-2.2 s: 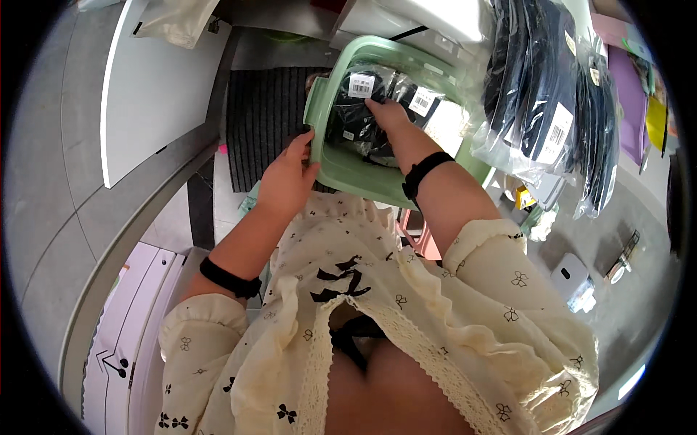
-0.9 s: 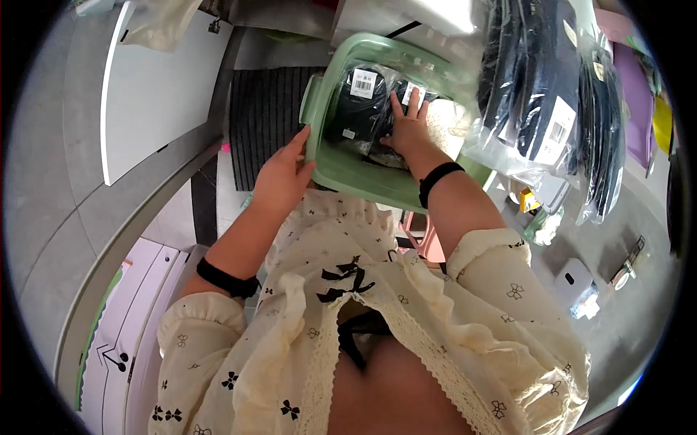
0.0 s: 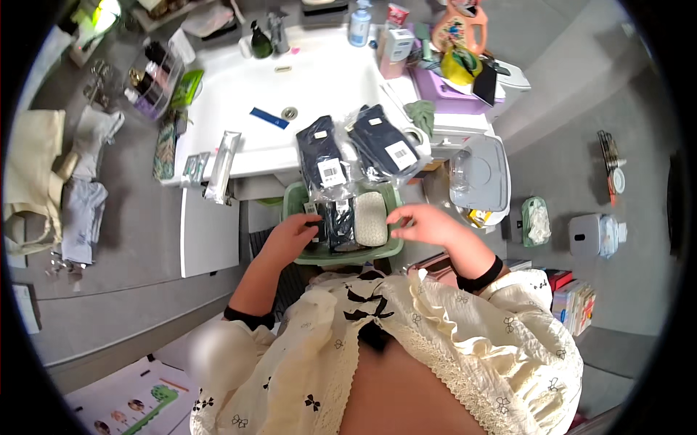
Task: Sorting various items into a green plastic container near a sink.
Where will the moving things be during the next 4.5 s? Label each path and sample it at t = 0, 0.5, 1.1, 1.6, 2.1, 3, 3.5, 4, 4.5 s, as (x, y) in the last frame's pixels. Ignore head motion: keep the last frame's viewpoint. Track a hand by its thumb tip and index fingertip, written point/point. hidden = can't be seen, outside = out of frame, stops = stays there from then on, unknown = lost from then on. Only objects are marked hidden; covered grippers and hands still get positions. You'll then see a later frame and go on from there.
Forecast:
navy sock packet: (383, 142) (383, 142) (379, 142) (382, 119) (379, 196) (295, 207) (271, 199) (260, 198) hidden
navy sock packet: hidden hidden hidden (388, 159) (379, 151) (368, 142) (384, 124) (355, 216) (292, 207)
left hand: (315, 232)/(317, 221) (315, 188)/(315, 175) (310, 209)/(308, 194) (307, 200)/(301, 175) (358, 224)/(355, 199) (297, 231)/(291, 199) (269, 221)/(271, 194) (253, 220)/(271, 186) (247, 211)/(270, 191)
right hand: (395, 236)/(389, 220) (411, 157)/(425, 150) (411, 149)/(414, 150) (417, 108)/(417, 108) (413, 135)/(418, 119) (394, 163)/(396, 172) (413, 148)/(412, 155) (399, 151)/(401, 148) (291, 149)/(298, 145)

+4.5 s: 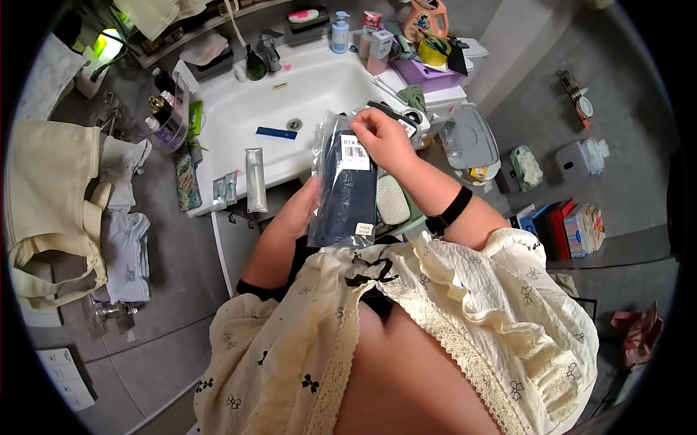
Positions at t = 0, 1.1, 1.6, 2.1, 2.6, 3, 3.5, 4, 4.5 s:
navy sock packet: (348, 185) (308, 194) (307, 194) (302, 204) (296, 209) (296, 197) hidden hidden hidden
navy sock packet: (353, 142) (353, 142) (353, 142) (352, 145) (351, 129) (354, 108) (340, 200) (329, 207) (331, 231)
left hand: (325, 188)/(334, 171) (314, 207)/(306, 183) (315, 205)/(306, 182) (307, 214)/(299, 192) (295, 222)/(288, 203) (296, 216)/(287, 193) (331, 230)/(327, 196) (306, 217)/(315, 204) (337, 246)/(322, 233)
right hand: (352, 128)/(354, 126) (401, 139)/(404, 150) (396, 144)/(404, 159) (367, 167)/(369, 175) (374, 128)/(370, 134) (395, 94)/(394, 86) (336, 146)/(335, 146) (335, 164)/(346, 140) (345, 250)/(349, 210)

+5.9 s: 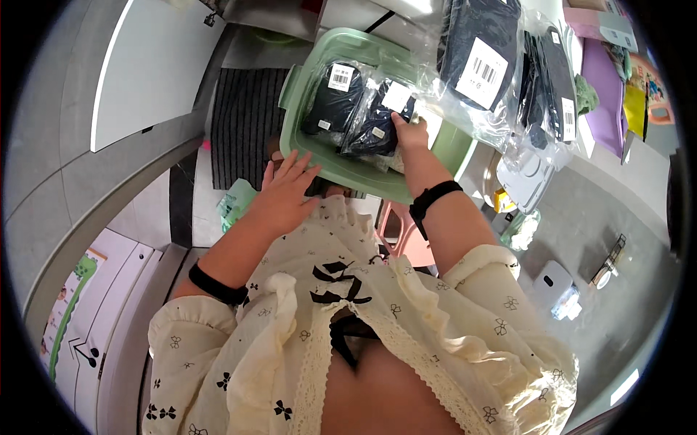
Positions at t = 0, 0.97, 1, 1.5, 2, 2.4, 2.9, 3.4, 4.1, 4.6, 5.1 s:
black sock packet: (559, 87) (559, 87) (559, 87) (559, 87) (513, 64) (515, 56) (537, 53) (400, 251) (204, 85) (190, 71) (183, 60)
black sock packet: (481, 52) (481, 52) (481, 52) (481, 52) (481, 52) (481, 52) (481, 52) (481, 52) (481, 52) (485, 38) (491, 44)
left hand: (312, 201)/(315, 167) (319, 202)/(326, 169) (320, 202)/(326, 169) (330, 193)/(333, 154) (319, 200)/(322, 153) (304, 251)/(295, 181) (300, 295)/(283, 225) (390, 309)/(411, 204) (156, 88)/(185, 53) (130, 71)/(169, 35) (124, 58)/(165, 21)
right hand: (392, 117)/(417, 122) (362, 131)/(377, 98) (363, 131)/(377, 98) (503, 200)/(512, 180) (537, 110)/(530, 115) (535, 101)/(537, 113) (560, 103)/(559, 107) (492, 349)/(526, 382) (451, 64)/(512, 72) (458, 63)/(515, 71) (491, 53)/(505, 54)

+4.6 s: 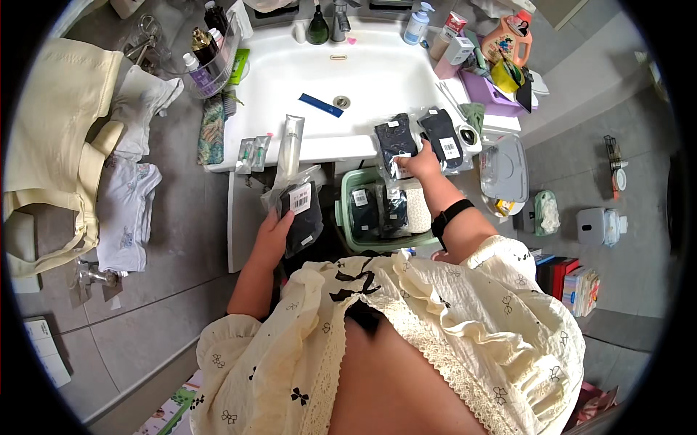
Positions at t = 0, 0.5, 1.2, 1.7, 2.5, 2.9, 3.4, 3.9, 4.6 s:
black sock packet: (302, 214) (297, 211) (307, 191) hidden hidden hidden hidden hidden hidden
black sock packet: (397, 145) (401, 144) (381, 169) (420, 171) (410, 191) (394, 210) (391, 214) (380, 209) hidden
black sock packet: (442, 137) (442, 137) (442, 137) (442, 137) (442, 137) (429, 138) (435, 134) (453, 153) (376, 218)
left hand: (290, 214)/(292, 202) (287, 209)/(289, 197) (297, 181)/(305, 172) (382, 144)/(404, 144) (398, 189)/(391, 175) (384, 212)/(375, 197) (381, 214)/(371, 200) (369, 206)/(360, 193) (369, 223)/(367, 202)
right hand: (397, 161)/(426, 140) (406, 146)/(417, 136) (421, 168)/(405, 151) (425, 149)/(462, 105) (454, 159)/(462, 154) (445, 161)/(443, 168) (454, 153)/(452, 153) (502, 135)/(501, 134) (366, 167)/(366, 150)

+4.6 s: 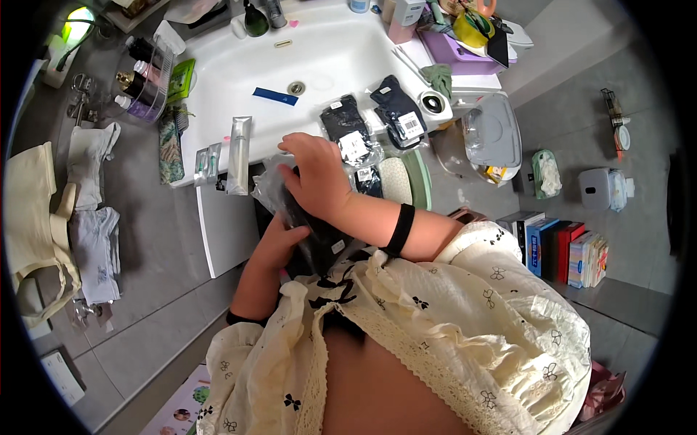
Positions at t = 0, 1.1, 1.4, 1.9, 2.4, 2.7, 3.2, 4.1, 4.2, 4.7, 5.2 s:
black sock packet: (318, 217) (281, 214) (280, 217) (303, 205) hidden hidden hidden hidden hidden hidden hidden
black sock packet: (347, 130) (347, 130) (352, 113) (419, 220) (387, 191) (413, 176) (451, 175) (407, 198) (389, 209) (356, 225) (347, 199)
left hand: (306, 226)/(309, 200) (271, 221)/(275, 205) (271, 225)/(274, 205) (292, 215)/(291, 194) (367, 208)/(361, 175) (389, 190)/(384, 162) (392, 153)/(402, 149) (406, 220)/(393, 182) (381, 223)/(375, 194) (358, 247)/(349, 237) (325, 244)/(318, 235)
right hand: (290, 168)/(285, 150) (375, 152)/(374, 151) (376, 125)/(374, 121) (435, 154)/(424, 148) (386, 129)/(405, 107) (415, 161)/(408, 136) (462, 168)/(465, 129) (399, 192)/(387, 164) (384, 198)/(370, 181) (353, 212)/(348, 221) (346, 188)/(353, 185)

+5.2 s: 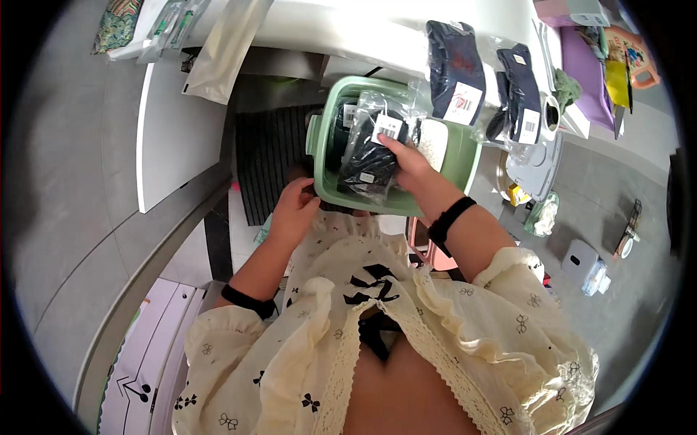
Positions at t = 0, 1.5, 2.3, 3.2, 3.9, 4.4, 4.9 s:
black sock packet: (374, 152) (352, 143) (345, 149) stops
flat white and blue box: hidden hidden hidden hidden (387, 197) (391, 157) (392, 149)
left hand: (317, 201)/(311, 183) (322, 203)/(310, 177) (316, 191)/(311, 186) (300, 181)/(291, 174) (281, 181)/(271, 167) (270, 189)/(266, 172) (271, 203)/(268, 180)
right hand: (381, 138)/(384, 133) (343, 166)/(337, 126) (379, 165)/(389, 130) (478, 205)/(486, 191) (393, 204)/(389, 193) (388, 195)/(383, 190) (383, 193)/(381, 181)

